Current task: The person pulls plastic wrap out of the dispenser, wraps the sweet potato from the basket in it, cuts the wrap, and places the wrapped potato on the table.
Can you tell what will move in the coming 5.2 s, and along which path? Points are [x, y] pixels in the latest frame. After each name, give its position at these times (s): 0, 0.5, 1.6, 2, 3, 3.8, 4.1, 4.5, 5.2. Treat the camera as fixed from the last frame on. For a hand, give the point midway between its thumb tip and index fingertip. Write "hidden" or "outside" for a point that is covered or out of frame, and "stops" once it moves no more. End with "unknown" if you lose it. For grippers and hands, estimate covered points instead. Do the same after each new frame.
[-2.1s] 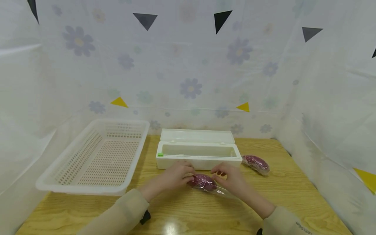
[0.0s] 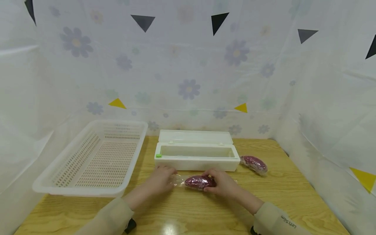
clear plastic wrap sheet: [188, 181] [183, 181] [185, 179] [190, 179] [195, 179] stops
left hand: [177, 179] [166, 175] [175, 174] [184, 174] [193, 178] stops
right hand: [205, 183] [204, 184] [202, 182] [201, 182] [200, 181] [199, 176] [200, 176] [200, 176] [198, 180]

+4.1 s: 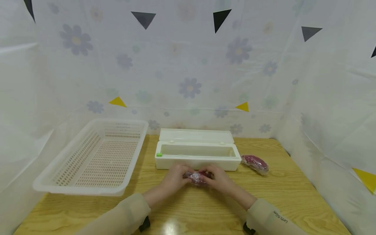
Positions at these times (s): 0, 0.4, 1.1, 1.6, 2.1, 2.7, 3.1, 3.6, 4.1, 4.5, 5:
clear plastic wrap sheet: [196, 178] [197, 178] [196, 177] [196, 180] [195, 180] [195, 180] [207, 182] [208, 184] [208, 183] [208, 183] [205, 181]
left hand: [195, 178] [195, 179] [196, 179] [196, 177] [196, 180] [194, 180] [190, 180] stops
right hand: [201, 175] [201, 176] [199, 179] [199, 176] [199, 179] [201, 179] [223, 172] [227, 179] [228, 178] [226, 173] [218, 170]

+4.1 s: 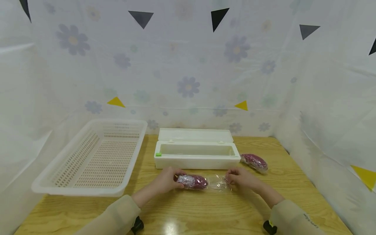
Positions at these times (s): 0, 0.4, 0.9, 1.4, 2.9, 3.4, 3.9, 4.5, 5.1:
clear plastic wrap sheet: [208, 182] [208, 182] [204, 180] [198, 180] [193, 179] [194, 180] stops
right hand: [228, 177] [226, 172] [218, 169] [205, 171] [195, 179] [204, 177] [204, 182] stops

